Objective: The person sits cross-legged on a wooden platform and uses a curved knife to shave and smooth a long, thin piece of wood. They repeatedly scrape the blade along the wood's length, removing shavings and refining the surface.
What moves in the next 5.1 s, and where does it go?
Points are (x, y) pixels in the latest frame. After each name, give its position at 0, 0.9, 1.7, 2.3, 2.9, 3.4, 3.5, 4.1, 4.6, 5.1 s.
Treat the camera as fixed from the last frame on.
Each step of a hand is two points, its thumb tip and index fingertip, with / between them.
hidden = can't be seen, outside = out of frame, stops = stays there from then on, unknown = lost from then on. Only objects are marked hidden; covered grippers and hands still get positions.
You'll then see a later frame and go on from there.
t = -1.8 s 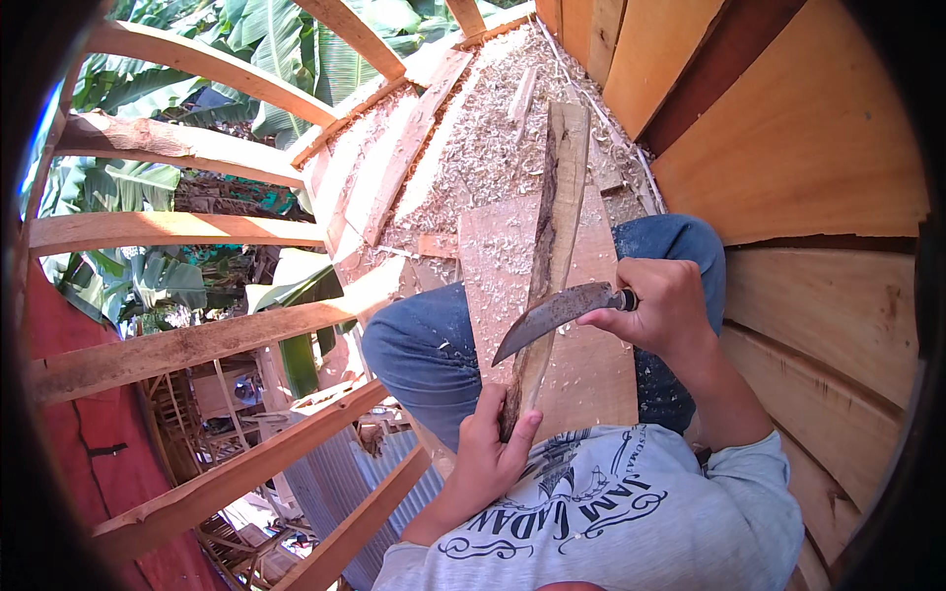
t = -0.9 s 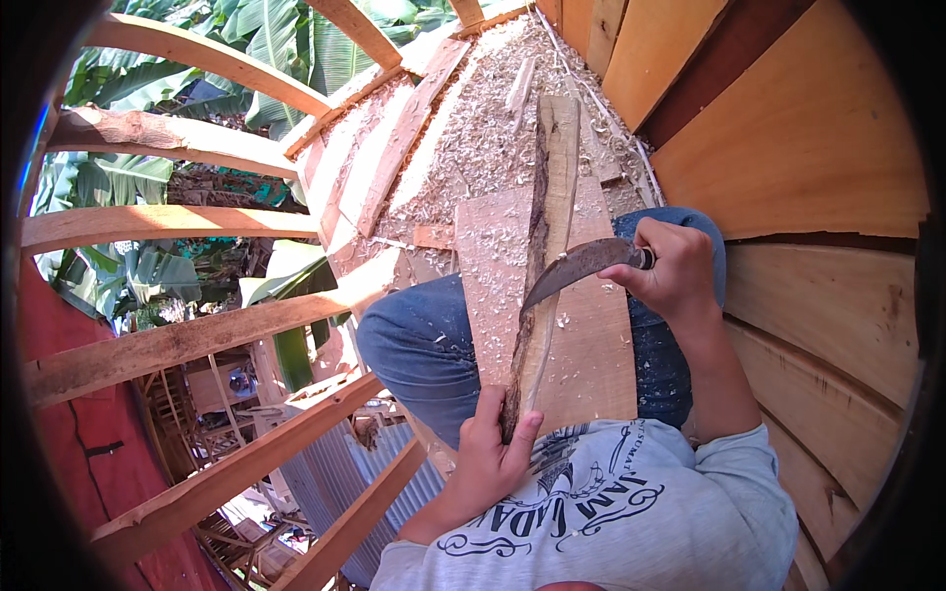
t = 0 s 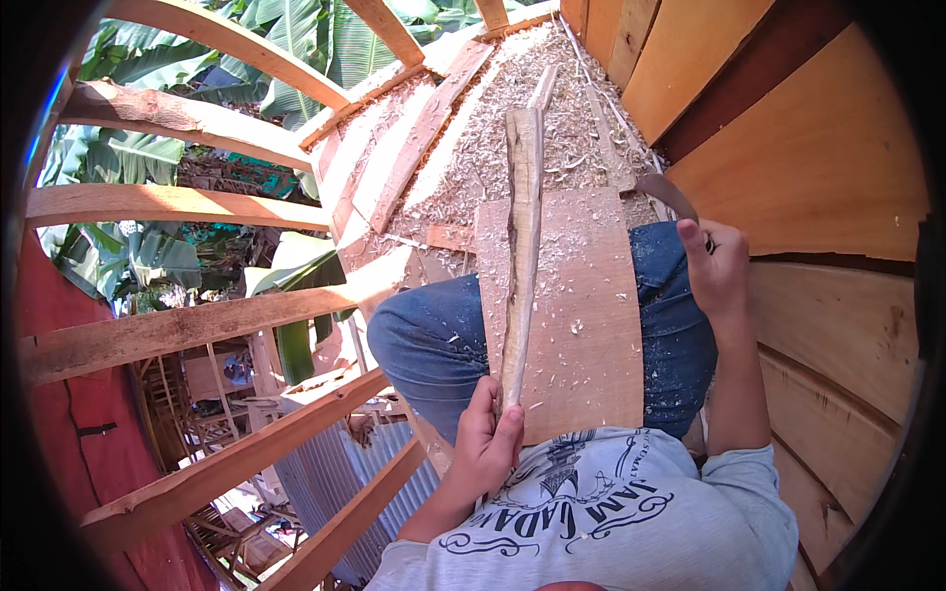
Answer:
curved knife: (676, 199) (595, 283) (609, 197) (560, 284) (587, 240) (592, 229) (577, 289) (578, 308) (612, 262) (617, 225)
long wood strip with bark edge: (522, 266) (539, 271) (541, 291) (538, 289) (546, 293) (553, 288) (566, 286) (575, 285) (582, 291) (584, 286)
left hand: (520, 404)/(519, 405) (512, 418)/(526, 428) (511, 405)/(526, 422) (501, 401)/(522, 420) (514, 410)/(530, 425) (525, 414)/(533, 426) (529, 420)/(535, 431) (535, 425)/(536, 433) (539, 423)/(541, 431) (543, 424)/(543, 433)
right hand: (677, 221)/(702, 254) (611, 292)/(644, 303) (592, 254)/(639, 254) (555, 320)/(596, 300) (578, 292)/(597, 290) (588, 277)/(598, 267) (590, 297)/(597, 279) (593, 306)/(610, 294) (598, 302)/(621, 291) (610, 278)/(623, 273)

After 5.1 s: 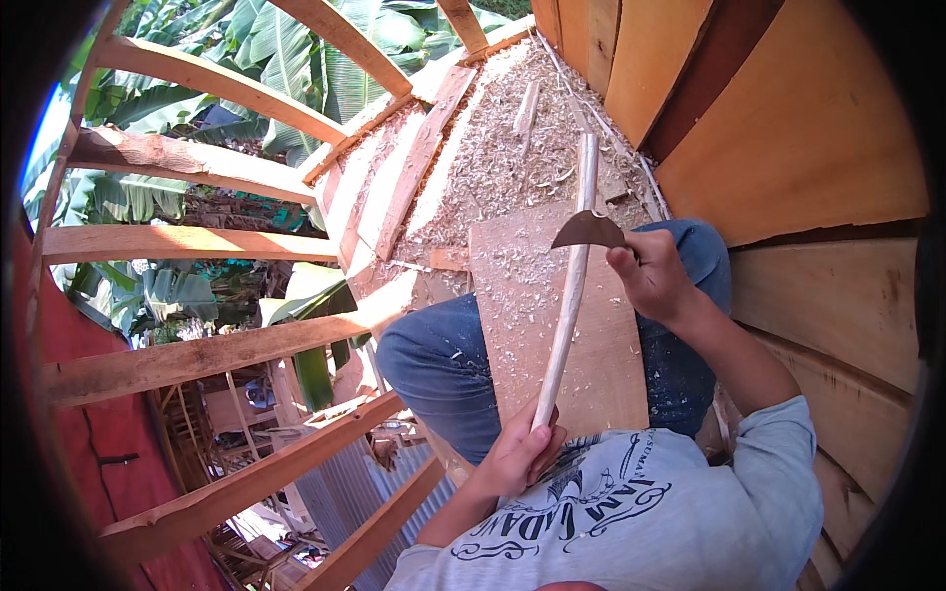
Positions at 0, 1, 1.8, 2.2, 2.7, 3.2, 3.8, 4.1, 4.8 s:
curved knife: (599, 230) (590, 248) (599, 239) (574, 315) (605, 228) (613, 212) (576, 321) (617, 212) (619, 292)
long wood strip with bark edge: (572, 293) (550, 298) (568, 301) (569, 296) (572, 297) (574, 298) (579, 299) (589, 300) (541, 288)
left hand: (541, 427)/(545, 437) (522, 435)/(532, 442) (542, 438)/(545, 442) (541, 431)/(544, 438) (539, 431)/(543, 441) (542, 429)/(546, 438) (542, 430)/(549, 441) (545, 434)/(551, 443) (545, 422)/(532, 413)
right hand: (594, 282)/(611, 276) (591, 302)/(621, 286) (597, 309)/(615, 295) (592, 316)/(616, 300) (595, 308)/(619, 289) (604, 287)/(617, 278) (604, 272)/(623, 267) (632, 220)/(644, 251) (620, 308)/(640, 307)

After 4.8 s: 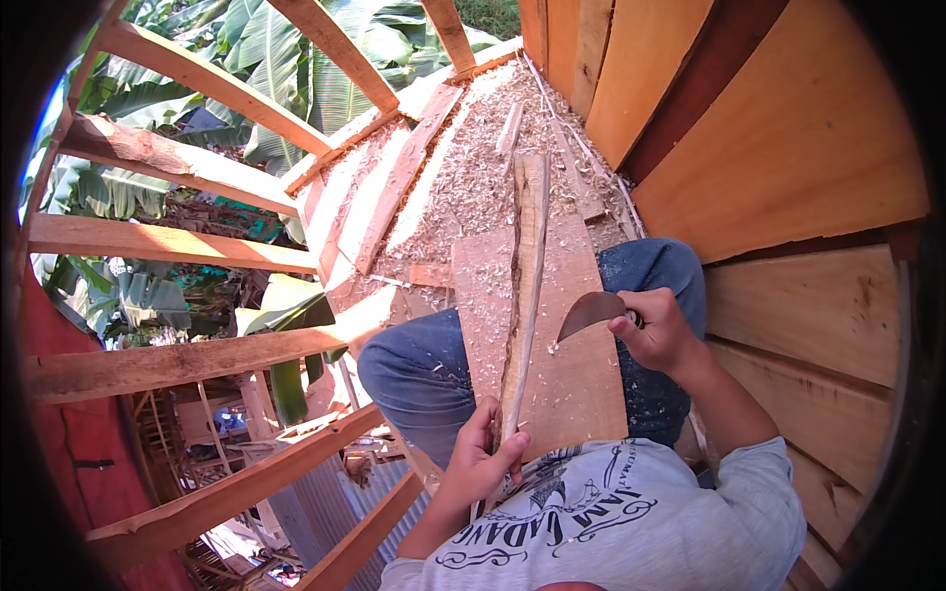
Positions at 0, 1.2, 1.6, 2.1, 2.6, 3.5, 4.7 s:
curved knife: (600, 307) (548, 347) (580, 245) (621, 187) (598, 313) (548, 364) (588, 292)
long wood strip with bark edge: (525, 303) (546, 311) (548, 308) (573, 319) (531, 303) (545, 317) (555, 314)
right hand: (602, 321)/(619, 321) (571, 336)/(621, 316) (574, 311)/(614, 302) (592, 260)/(625, 269) (598, 326)/(632, 327) (569, 357)/(612, 341) (588, 314)/(625, 306)

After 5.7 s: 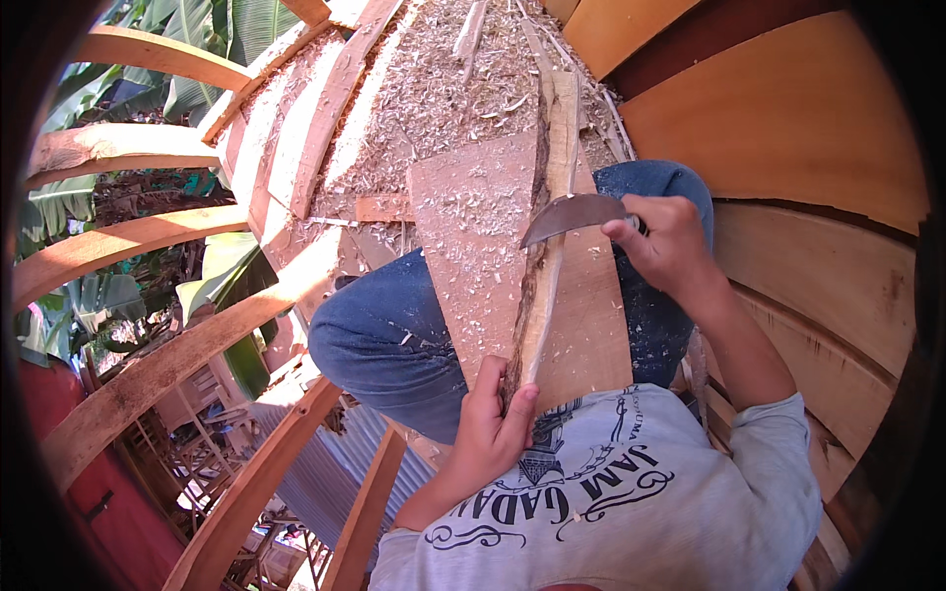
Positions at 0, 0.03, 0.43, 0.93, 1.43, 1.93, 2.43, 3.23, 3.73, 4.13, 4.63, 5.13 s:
curved knife: (584, 211) (584, 201) (555, 282) (650, 131) (669, 168) (651, 145) (673, 153) (523, 270) (632, 145) (515, 281) (541, 256) (655, 169)
long wood strip with bark edge: (548, 244) (550, 241) (549, 240) (569, 234) (515, 227) (527, 218) (528, 230) (510, 251) (512, 252) (507, 247) (512, 247) (495, 246)
left hand: (527, 379)/(522, 375) (529, 376)/(524, 371) (530, 381)/(523, 377) (537, 396)/(526, 397) (511, 394)/(509, 390) (522, 394)/(516, 396) (505, 385)/(495, 379) (473, 373)/(466, 368) (477, 369)/(465, 364) (476, 362)/(463, 355) stops
right hand: (584, 262)/(626, 256) (585, 262)/(628, 255) (593, 237)/(624, 230) (665, 163)/(671, 197) (675, 195)/(666, 226) (635, 187)/(641, 207) (660, 183)/(651, 203) (546, 293)/(588, 286) (626, 198)/(660, 217) (544, 299)/(587, 295) (563, 276)/(612, 275) (665, 204)/(679, 216)

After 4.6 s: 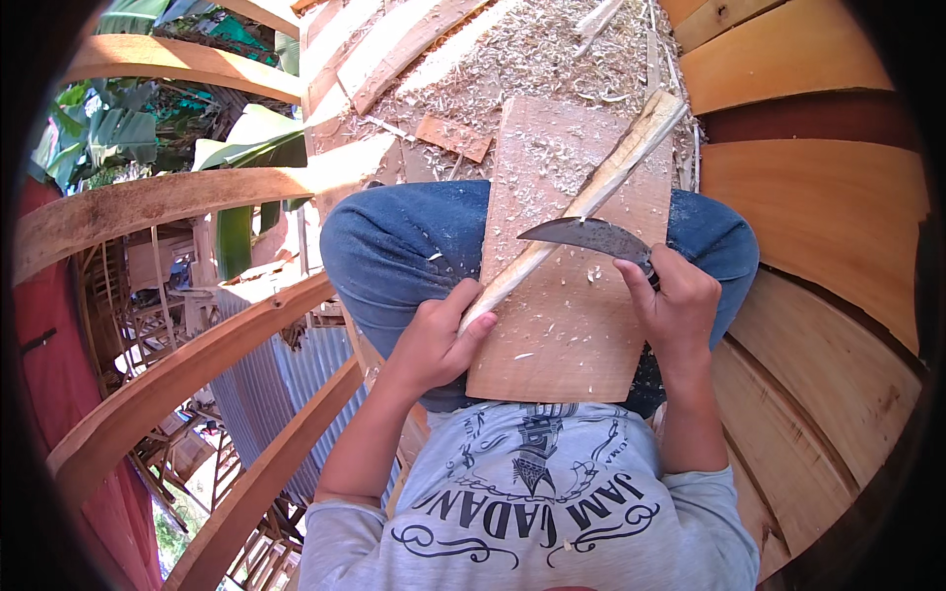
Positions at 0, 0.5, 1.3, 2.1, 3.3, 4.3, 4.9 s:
curved knife: (599, 236) (731, 204) (614, 284) (615, 312) hidden (614, 311) (777, 242)
long wood strip with bark edge: (572, 217) (557, 208) (616, 228) (629, 241) (631, 253) (602, 241) (599, 249)
left hand: (496, 316)/(483, 306) (491, 310)/(481, 303) (543, 369)/(530, 349) (564, 391)/(549, 361) (573, 399)/(549, 351) (559, 393)/(541, 360) (555, 392)/(537, 380)
right hand: (613, 263)/(657, 282) (731, 238)/(733, 257) (621, 310)/(661, 317) (635, 325)/(664, 320) unknown

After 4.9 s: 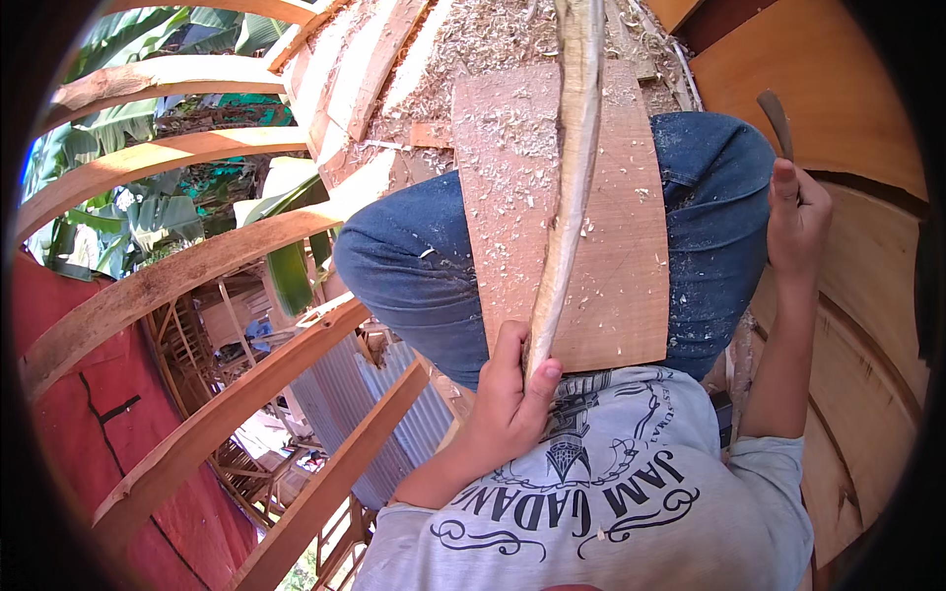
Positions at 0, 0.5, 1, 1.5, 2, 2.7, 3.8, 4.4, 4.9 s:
curved knife: (780, 133) (580, 271) (632, 237) (635, 227) (643, 220) (726, 203) (775, 109) (656, 258) (798, 139)
long wood strip with bark edge: (572, 199) (566, 184) (626, 190) (625, 186) (623, 183) (604, 163) (654, 213) (641, 186) (626, 203)
left hand: (553, 357)/(544, 348) (548, 345)/(547, 333) (577, 361)/(566, 333) (582, 360)/(571, 328) (577, 365)/(573, 339) (562, 376)/(573, 356) (577, 385)/(560, 370) stops
right hand: (771, 153)/(776, 195) (606, 275)/(662, 264) (630, 286)/(683, 267) (638, 271)/(680, 253) (646, 262)/(681, 243) (715, 248)/(698, 243) (768, 149)/(780, 197) (656, 286)/(724, 274) (781, 174)/(802, 210)

